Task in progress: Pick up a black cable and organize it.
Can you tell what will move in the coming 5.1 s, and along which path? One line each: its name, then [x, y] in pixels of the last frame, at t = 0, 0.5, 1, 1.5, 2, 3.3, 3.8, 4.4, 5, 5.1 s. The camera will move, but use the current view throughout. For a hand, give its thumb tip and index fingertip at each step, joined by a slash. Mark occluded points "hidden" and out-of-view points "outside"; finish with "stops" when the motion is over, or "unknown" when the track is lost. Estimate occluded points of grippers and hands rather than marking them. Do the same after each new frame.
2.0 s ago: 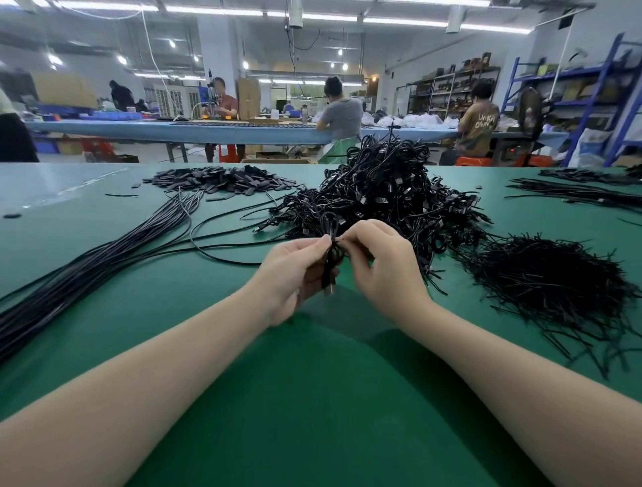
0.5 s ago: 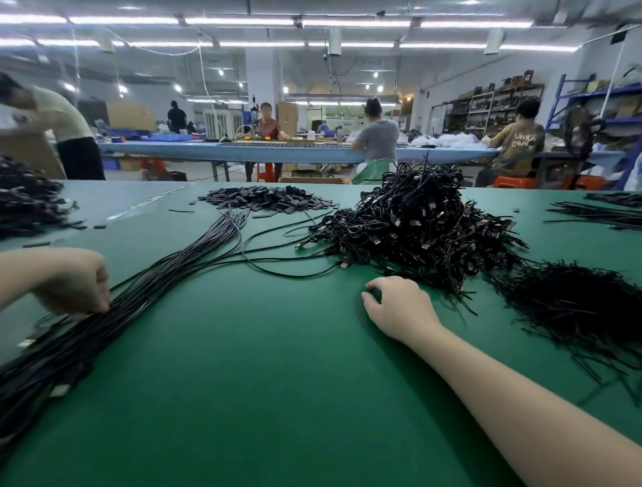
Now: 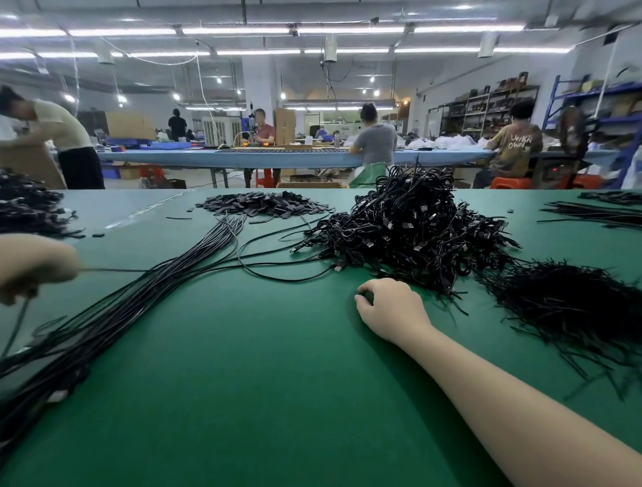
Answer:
black USB cable: [211, 238] [333, 166] [396, 244] [326, 253] [314, 250] [323, 206] [337, 210] [359, 247] [364, 247] [369, 254]
right hand: [358, 291]/[358, 289] [364, 270]/[381, 235] [442, 240]/[431, 245] [352, 269]/[349, 277] [339, 285]/[334, 294] [363, 259]/[365, 280] [351, 238]/[340, 257] [370, 244]/[365, 250] [354, 250]/[362, 273] [360, 258]/[373, 276]

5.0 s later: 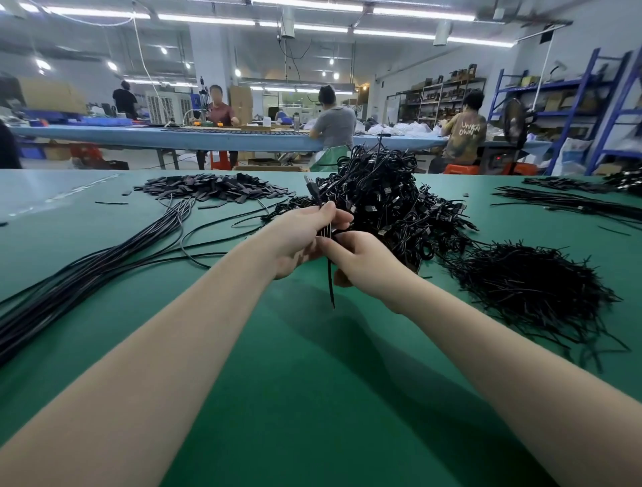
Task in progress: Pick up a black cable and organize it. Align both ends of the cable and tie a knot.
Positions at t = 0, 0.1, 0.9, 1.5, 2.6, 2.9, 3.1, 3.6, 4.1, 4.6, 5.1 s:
black USB cable: [327, 233] [332, 241] [363, 258] [319, 259] [320, 264] [326, 277] [350, 284] [316, 237] [315, 243] [319, 246] [326, 274]
black twist tie: hidden hidden hidden hidden [329, 278] [331, 284] [345, 273] [324, 251] [317, 255] [321, 256] [333, 257]
left hand: [334, 204]/[352, 220] [338, 211]/[355, 228] [358, 262]/[349, 251] [320, 265]/[307, 286] [322, 269]/[321, 282] [326, 273]/[320, 286] [349, 282]/[330, 289] [315, 243]/[312, 268] [313, 247]/[316, 252] [316, 250]/[317, 258] [327, 248]/[331, 286]
right hand: [315, 237]/[325, 262] [323, 245]/[337, 265] [365, 263]/[372, 278] [497, 257]/[512, 252] [312, 253]/[314, 249] [303, 253]/[306, 253] [329, 254]/[339, 259] [323, 248]/[327, 252] [316, 258]/[314, 264] [322, 259]/[320, 261] [338, 259]/[336, 268]

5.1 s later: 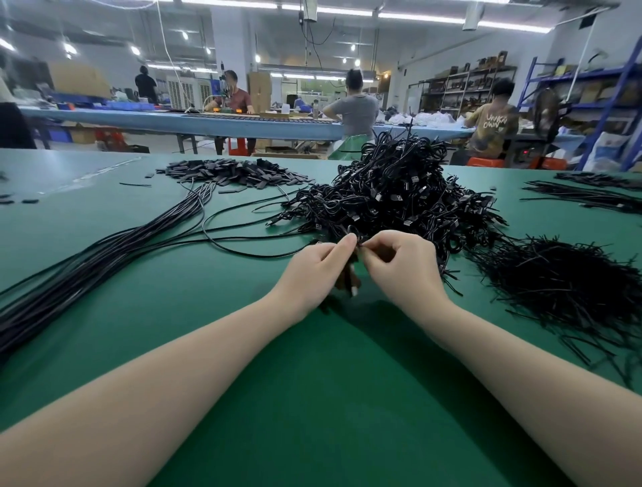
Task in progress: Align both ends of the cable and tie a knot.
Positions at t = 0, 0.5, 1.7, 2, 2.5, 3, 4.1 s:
black USB cable: [350, 263] [350, 249] [354, 244] [348, 250] [356, 257] [350, 241] [345, 240]
left hand: [354, 236]/[356, 275] [345, 246]/[360, 227] [333, 227]/[356, 248] [338, 237]/[368, 242] [353, 263]/[361, 243] [351, 255]/[347, 244] [347, 244]/[351, 246]
right hand: [364, 248]/[361, 258] [357, 254]/[352, 256] [365, 253]/[361, 256] [365, 248]/[355, 247] [371, 246]/[363, 242] [365, 244]/[358, 238] [366, 244]/[356, 236]

